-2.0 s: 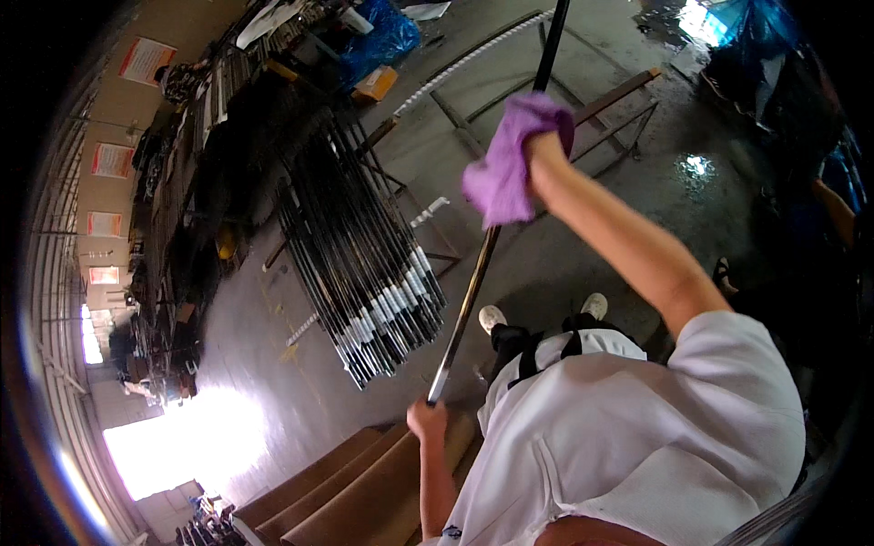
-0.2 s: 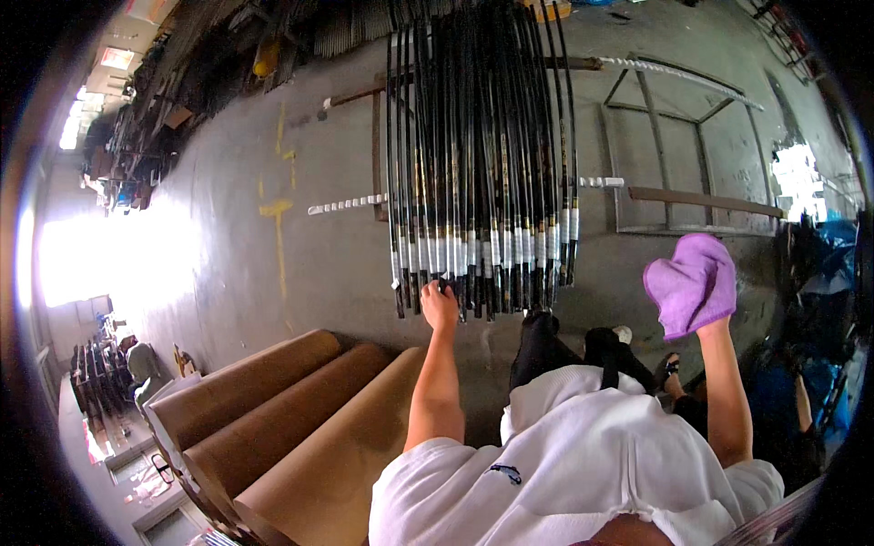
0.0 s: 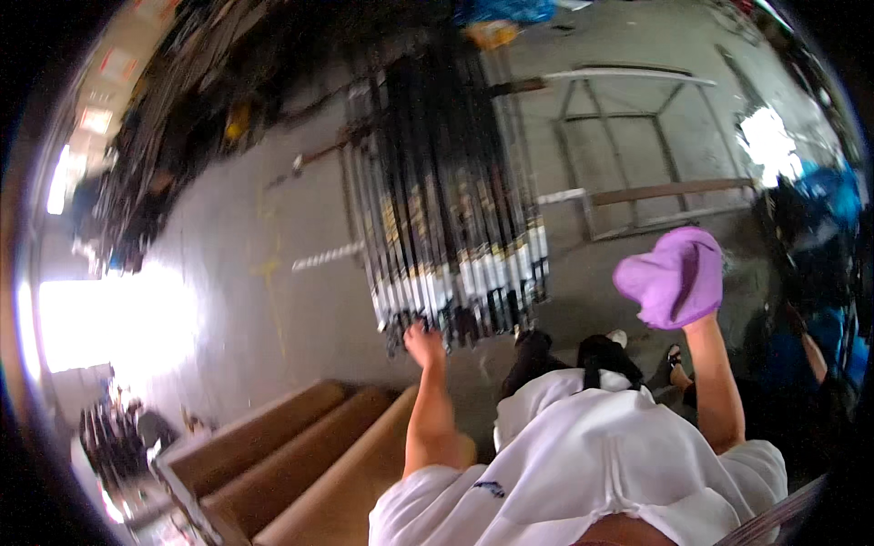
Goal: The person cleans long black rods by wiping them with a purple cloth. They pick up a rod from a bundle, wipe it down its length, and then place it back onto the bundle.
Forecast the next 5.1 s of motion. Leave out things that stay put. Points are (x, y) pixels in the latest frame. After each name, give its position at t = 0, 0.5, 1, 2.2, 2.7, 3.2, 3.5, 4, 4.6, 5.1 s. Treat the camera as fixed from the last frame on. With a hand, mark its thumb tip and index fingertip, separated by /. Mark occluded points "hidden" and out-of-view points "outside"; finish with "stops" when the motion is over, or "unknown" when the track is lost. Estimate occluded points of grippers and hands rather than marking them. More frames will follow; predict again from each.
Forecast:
purple cloth: (673, 278) (706, 319) (711, 354) (763, 322) (725, 299) (825, 219) (835, 210) (846, 233) (825, 272) (697, 300)
long black rod with white band: hidden hidden hidden hidden (855, 297) (831, 327) (832, 331) (637, 224) (826, 356) (808, 311)
left hand: (430, 330)/(421, 325) (453, 311)/(453, 307) (693, 337)/(697, 324) (730, 262)/(722, 260) (676, 347)/(669, 331) (502, 418)/(485, 420) (516, 424)/(502, 431) (478, 446)/(470, 453) (542, 426)/(531, 435) (597, 372)/(582, 365)
right hand: (651, 280)/(672, 264) (707, 309)/(694, 297) (737, 362)/(734, 349) (784, 322)/(774, 303) (758, 245)/(750, 252) (853, 203)/(845, 199) (855, 219)/(854, 214) (860, 237)/(858, 230) unknown

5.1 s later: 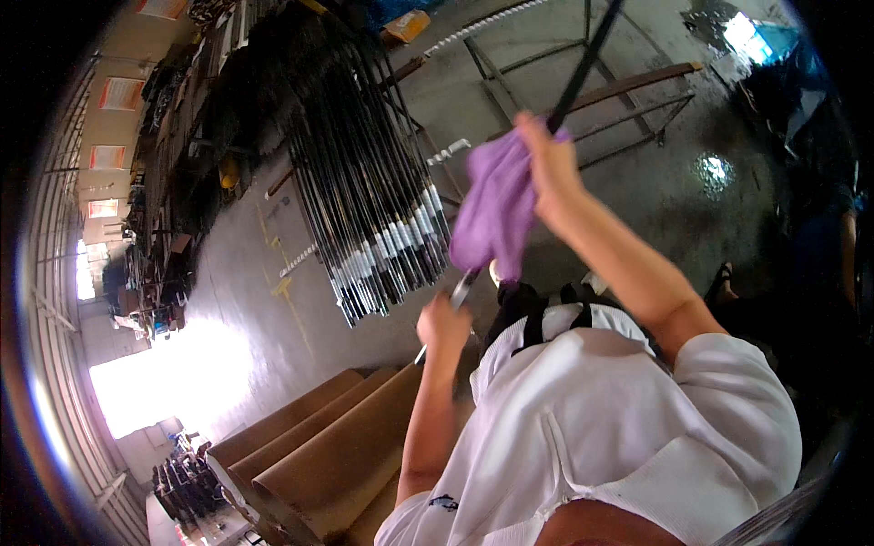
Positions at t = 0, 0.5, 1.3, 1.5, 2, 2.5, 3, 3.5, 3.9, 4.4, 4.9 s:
purple cloth: (497, 202) (641, 0) (573, 226) (541, 229) (512, 143) (585, 274) (674, 323) (705, 352) (714, 350) (673, 196) (590, 244)
long black rod with white band: (544, 139) (425, 297) (319, 211) (320, 215) hidden hidden hidden hidden hidden hidden hidden
long black rod with white band: hidden hidden hidden hidden hidden (853, 293) (853, 293) (853, 293) (734, 98) (559, 27) (441, 41)
left hand: (463, 303)/(452, 299) (400, 422)/(398, 426) (357, 287)/(347, 285) (362, 290)/(352, 288) (388, 286)/(387, 281) (494, 204)/(499, 202) (646, 277)/(647, 271) (746, 270)/(747, 278) (761, 158)/(753, 178) (631, 135)/(628, 148) (532, 130)/(533, 149)
right hand: (518, 119)/(521, 137) outside (580, 180)/(575, 187) (552, 182)/(548, 186) (574, 171)/(547, 129) (602, 282)/(591, 248) (693, 353)/(698, 293) (687, 358)/(706, 298) (685, 382)/(708, 315) (641, 241)/(637, 209) (586, 234)/(558, 215)

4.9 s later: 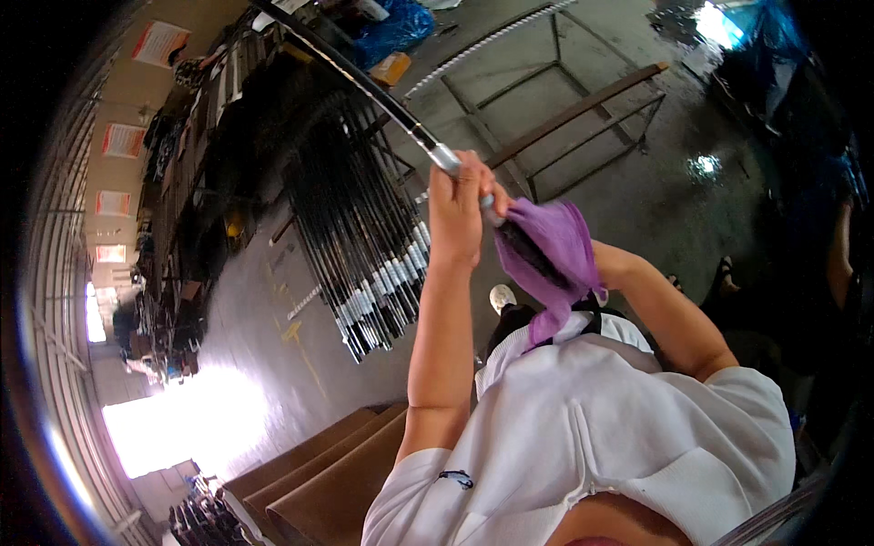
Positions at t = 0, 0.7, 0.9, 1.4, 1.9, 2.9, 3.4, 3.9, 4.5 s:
purple cloth: (552, 254) (540, 244) (500, 150) (496, 171) (494, 182) outside (522, 226) (509, 274) (546, 261)
long black rod with white band: (382, 98) (389, 107) (502, 95) (458, 64) (464, 49) (517, 157) (327, 236) (344, 220) hidden
left hand: (476, 158)/(481, 175) (450, 199)/(438, 192) (506, 225)/(483, 217) (497, 236)/(502, 228) (511, 236)/(503, 228) (426, 435)/(413, 433) (404, 322)/(401, 331) (402, 292)/(391, 296) (423, 270)/(418, 266)
right hand: (543, 245)/(521, 232) (554, 200)/(528, 202) (517, 172)/(495, 169) (485, 190)/(488, 181) (511, 169)/(514, 152) outside (516, 185)/(516, 202) (515, 260)/(506, 254) (566, 238)/(550, 249)

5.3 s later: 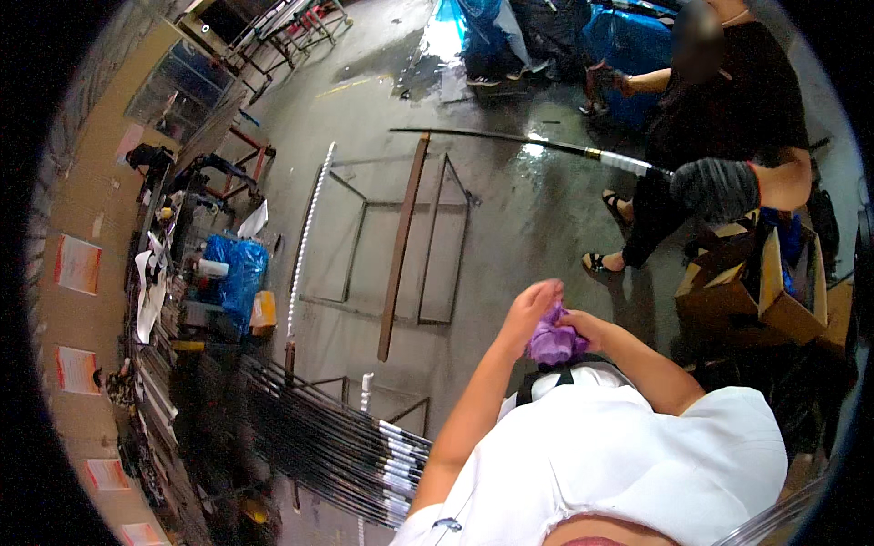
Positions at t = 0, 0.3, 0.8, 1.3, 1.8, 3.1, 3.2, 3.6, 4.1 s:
purple cloth: (554, 339) (584, 340) (559, 272) (435, 373) (402, 343) (338, 183) (336, 168) (319, 316) (363, 317)
long black rod with white band: (546, 143) (521, 159) (341, 274) (293, 358) (325, 355) (389, 327) (384, 320) (351, 405) (371, 403)
left hand: (547, 287)/(555, 283) (585, 206)/(600, 201) (412, 263)/(421, 260) (383, 364)/(376, 340) (405, 383)/(393, 385) (526, 541)/outside (531, 544)/outside (471, 466)/(481, 479) (472, 495)/(456, 494)
right hand: (556, 322)/(545, 324) (577, 316)/(565, 316) (568, 266)/(553, 253) (431, 392)/(412, 366) (402, 348)/(392, 345) (320, 133)/(320, 163) (320, 92)/(306, 125) (282, 265)/(302, 302) (341, 297)/(352, 300)

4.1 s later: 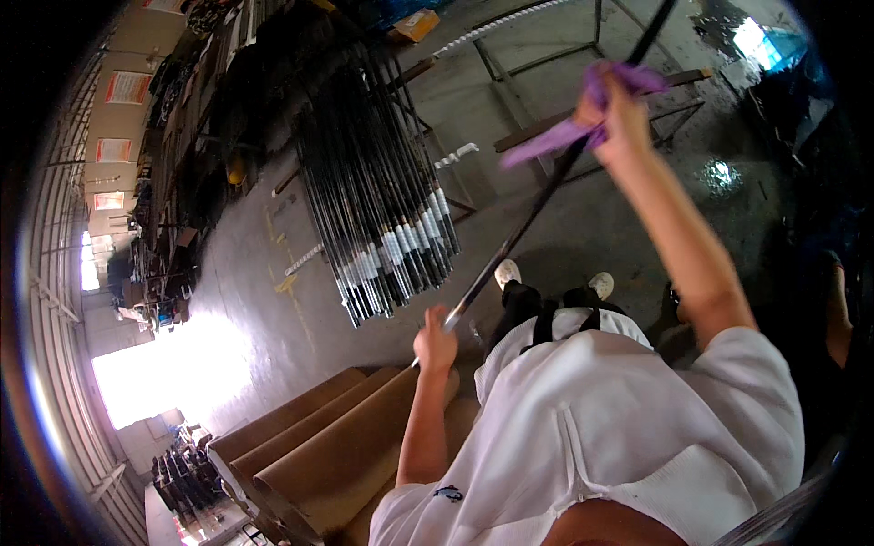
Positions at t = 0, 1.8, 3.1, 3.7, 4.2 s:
purple cloth: (593, 109) (563, 255) (683, 312) (691, 303) (686, 296)
left hand: (450, 327)/(440, 311) (381, 262)/(371, 255) unknown
right hand: (599, 76)/(600, 89) (580, 245)/(565, 244) (693, 312)/(687, 302) (705, 312)/(694, 293) (696, 307)/(689, 283)

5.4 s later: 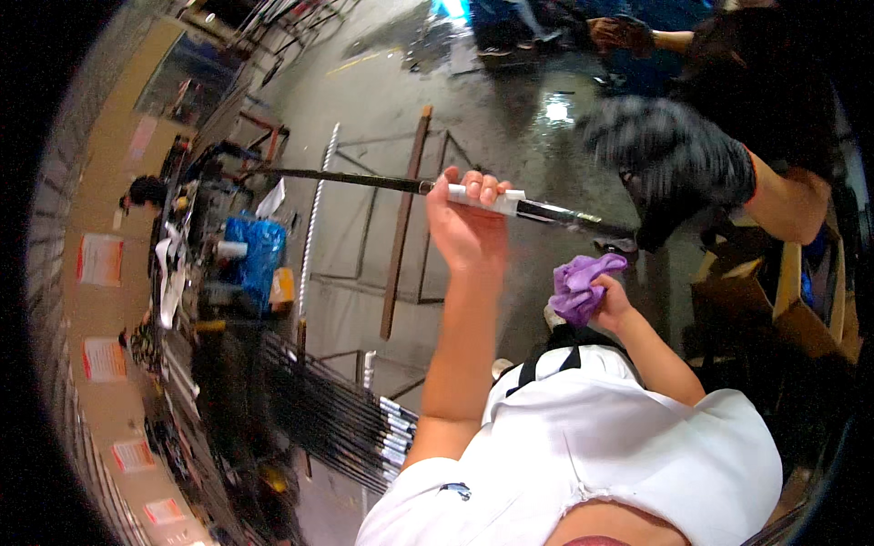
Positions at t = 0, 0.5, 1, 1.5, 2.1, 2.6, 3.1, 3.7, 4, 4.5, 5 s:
purple cloth: (582, 287) (386, 306) (385, 349) (300, 165) (282, 179) (299, 350) (331, 322) (320, 290) (411, 347) (441, 341) (452, 339)
long black rod with white band: (396, 183) (357, 232) (340, 285) (363, 320) (369, 327) (323, 369) (362, 371) (390, 491) (343, 470) (335, 458) (334, 461)
left hand: (452, 181)/(461, 178) (425, 324)/(409, 320) (433, 410)/(419, 412) (513, 510)/(511, 516) (540, 526)/(538, 531) (445, 440)/(453, 451) (473, 483)/(466, 484) (476, 512)/(486, 518) (417, 485)/(425, 490) (413, 478)/(407, 483) (414, 480)/(405, 484)
right hand: (593, 280)/(573, 270) (388, 321)/(381, 302) (350, 333)/(359, 336) (273, 153)/(282, 163) (259, 168)/(271, 187) (284, 350)/(296, 357) (311, 314)/(316, 316) (298, 285)/(309, 285) (393, 344)/(401, 342) (421, 333)/(426, 331) (438, 330)/(439, 332)

